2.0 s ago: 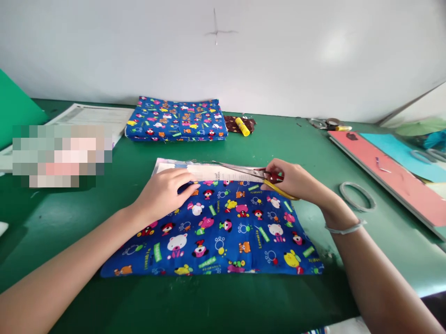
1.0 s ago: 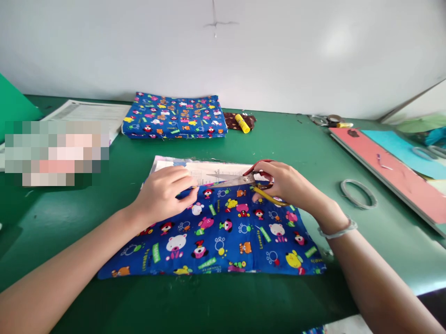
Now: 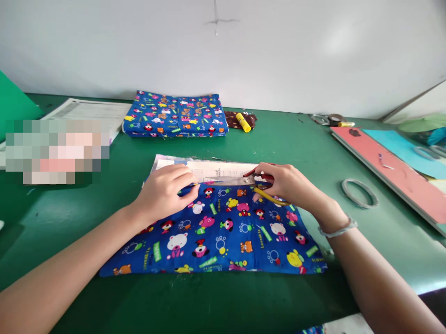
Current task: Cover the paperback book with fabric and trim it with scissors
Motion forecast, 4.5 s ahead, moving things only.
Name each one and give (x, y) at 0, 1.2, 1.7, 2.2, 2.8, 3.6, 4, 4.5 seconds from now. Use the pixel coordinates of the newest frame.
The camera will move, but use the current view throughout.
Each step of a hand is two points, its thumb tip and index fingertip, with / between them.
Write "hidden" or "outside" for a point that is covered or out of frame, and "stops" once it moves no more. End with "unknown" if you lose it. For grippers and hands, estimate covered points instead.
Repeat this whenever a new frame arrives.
scissors with yellow and red handles: (252, 180) (252, 181) (266, 157) (250, 175) (245, 181) stops
left hand: (196, 184)/(194, 187) (196, 184)/(195, 187) (196, 184)/(195, 187) (188, 184)/(186, 182) (186, 186)/(184, 191) stops
right hand: (254, 190)/(250, 178) (252, 192)/(253, 178) (259, 178)/(261, 171) (248, 186)/(253, 173) (243, 193)/(243, 177) stops

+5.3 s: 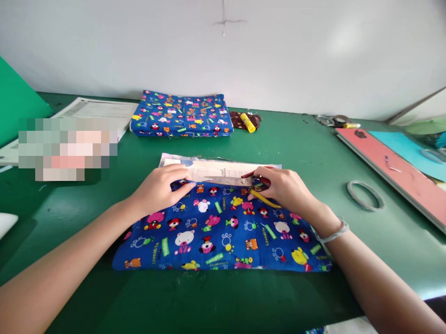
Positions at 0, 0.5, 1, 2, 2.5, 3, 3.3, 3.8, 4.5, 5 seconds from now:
scissors with yellow and red handles: (249, 182) (250, 182) (253, 176) (220, 164) (230, 152) (235, 149) (232, 166) (240, 166) (237, 175) (237, 175)
left hand: (195, 183)/(188, 187) (195, 183)/(188, 187) (194, 183)/(188, 186) (192, 183)/(188, 185) (193, 182)/(188, 185) (191, 183)/(188, 185) (191, 182)/(185, 182) (187, 180)/(179, 184) stops
right hand: (250, 191)/(250, 178) (252, 190)/(253, 179) (252, 187)/(260, 174) (225, 171)/(228, 161) (223, 165)/(231, 152) (227, 160)/(235, 154) (231, 175)/(232, 168) (237, 184)/(241, 164) (236, 194)/(239, 173) (235, 194)/(242, 174)

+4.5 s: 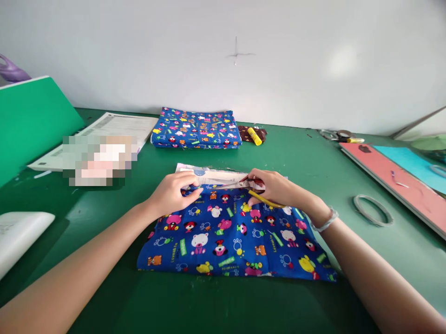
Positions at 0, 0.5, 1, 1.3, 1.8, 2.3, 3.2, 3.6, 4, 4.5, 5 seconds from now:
right hand: (246, 202)/(248, 183) (245, 203)/(251, 184) (245, 202)/(252, 185) (245, 201)/(251, 185) (245, 201)/(251, 185) (245, 201)/(252, 185) (245, 200)/(254, 186) (244, 200)/(254, 186) (245, 189)/(253, 176) (239, 203)/(243, 182) (239, 202)/(242, 182)

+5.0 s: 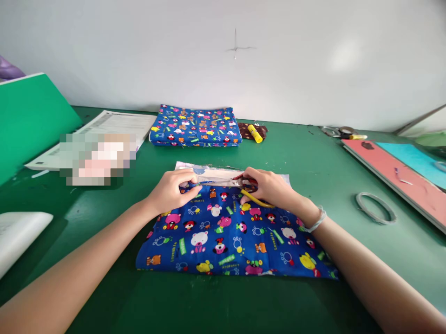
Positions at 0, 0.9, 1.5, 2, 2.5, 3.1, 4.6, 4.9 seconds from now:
scissors with yellow and red handles: (240, 184) (239, 183) (239, 184) (248, 173) (248, 178) (251, 170) (231, 182) (230, 182)
left hand: (201, 186)/(193, 189) (200, 185)/(192, 188) (200, 185)/(192, 188) (200, 185)/(192, 188) (192, 181)/(186, 179) (190, 181)/(180, 181) (189, 184)/(178, 187) (188, 185)/(177, 187)
right hand: (239, 201)/(242, 180) (238, 201)/(244, 182) (239, 199)/(245, 183) (241, 187)/(248, 173) (249, 186)/(250, 177) (244, 183)/(249, 166) (229, 196)/(231, 178) (229, 195)/(230, 178)

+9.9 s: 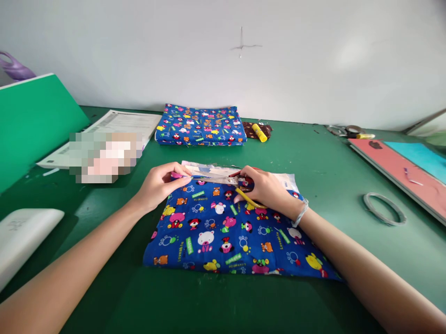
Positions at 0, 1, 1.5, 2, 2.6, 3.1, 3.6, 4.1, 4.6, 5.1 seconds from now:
scissors with yellow and red handles: (236, 182) (236, 181) (236, 180) (241, 175) (253, 161) (224, 158) (203, 167) (218, 168) (223, 159) (248, 151)
right hand: (234, 195)/(236, 177) (234, 195)/(238, 178) (235, 191)/(241, 178) (235, 185)/(244, 172) (246, 170)/(251, 162) (222, 167)/(227, 159) (204, 176)/(209, 165) (218, 178)/(220, 169) (220, 167)/(225, 159) (246, 159)/(252, 153)

